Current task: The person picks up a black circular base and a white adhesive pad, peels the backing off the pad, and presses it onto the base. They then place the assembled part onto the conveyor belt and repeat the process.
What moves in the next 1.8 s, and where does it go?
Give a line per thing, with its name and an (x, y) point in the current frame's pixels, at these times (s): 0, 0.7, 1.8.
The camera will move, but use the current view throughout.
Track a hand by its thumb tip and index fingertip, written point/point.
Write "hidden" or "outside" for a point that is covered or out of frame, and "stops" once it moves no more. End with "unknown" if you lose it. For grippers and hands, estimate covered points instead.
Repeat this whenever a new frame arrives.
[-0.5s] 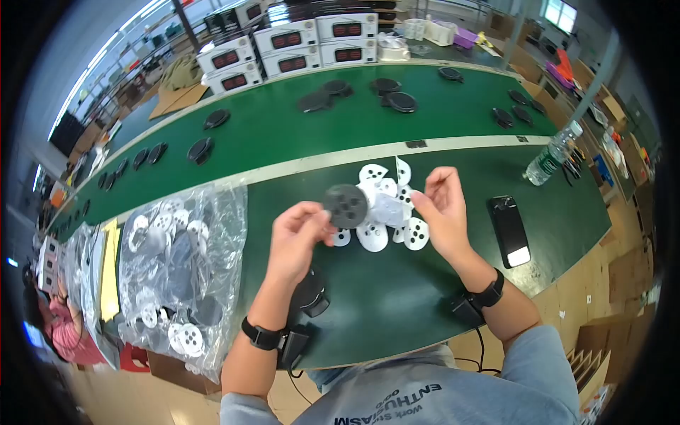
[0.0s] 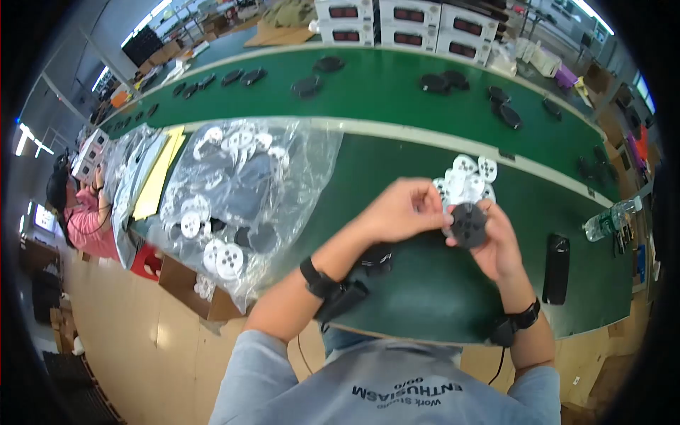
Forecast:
black circular base: (375, 258) (386, 200) (434, 212)
left hand: (446, 221)/(436, 213) (391, 222)/(393, 183) (434, 211)/(435, 184)
right hand: (490, 219)/(476, 215) (503, 224)/(475, 199) (464, 239)/(465, 206)

